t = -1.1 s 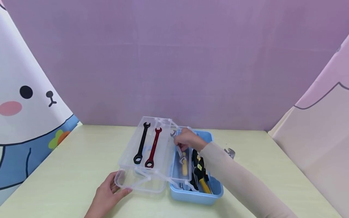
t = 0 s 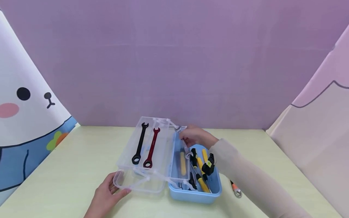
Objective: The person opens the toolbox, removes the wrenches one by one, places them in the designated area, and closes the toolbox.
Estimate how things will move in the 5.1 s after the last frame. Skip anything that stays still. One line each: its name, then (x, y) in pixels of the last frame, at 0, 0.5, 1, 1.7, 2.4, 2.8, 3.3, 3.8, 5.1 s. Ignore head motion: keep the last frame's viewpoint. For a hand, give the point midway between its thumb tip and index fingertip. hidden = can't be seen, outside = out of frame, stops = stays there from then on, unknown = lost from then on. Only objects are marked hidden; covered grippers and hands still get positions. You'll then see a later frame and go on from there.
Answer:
silver open-end wrench: (184, 142) (194, 141) (210, 142) (222, 146) (235, 152) (242, 156) (248, 162) (252, 167) (250, 173)
right hand: (180, 139) (191, 138) (204, 138) (217, 143) (230, 148) (236, 153) (241, 160) (247, 166) (245, 170)

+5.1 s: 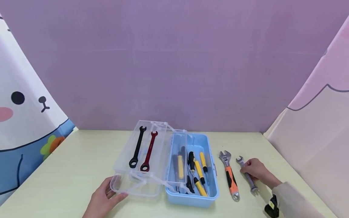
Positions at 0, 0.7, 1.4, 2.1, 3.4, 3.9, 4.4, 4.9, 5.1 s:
right hand: (243, 172) (244, 172) (244, 172) (242, 161) (214, 137) (201, 132) (187, 130) (171, 128) (165, 129)

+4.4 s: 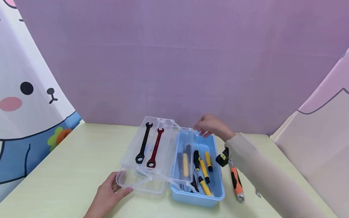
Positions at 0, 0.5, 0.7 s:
right hand: (194, 129) (179, 126) (172, 127)

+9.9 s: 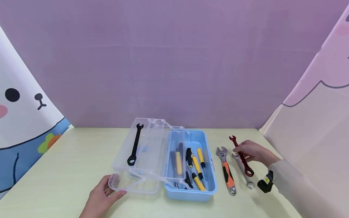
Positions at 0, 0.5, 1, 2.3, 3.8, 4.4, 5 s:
red combination wrench: (241, 156) (247, 160) (252, 163) (253, 169) stops
right hand: (233, 153) (240, 157) (246, 161) (249, 166) stops

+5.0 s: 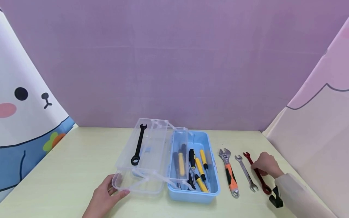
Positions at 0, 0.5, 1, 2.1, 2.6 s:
right hand: (255, 168) (254, 157) (247, 146) (210, 130) unknown

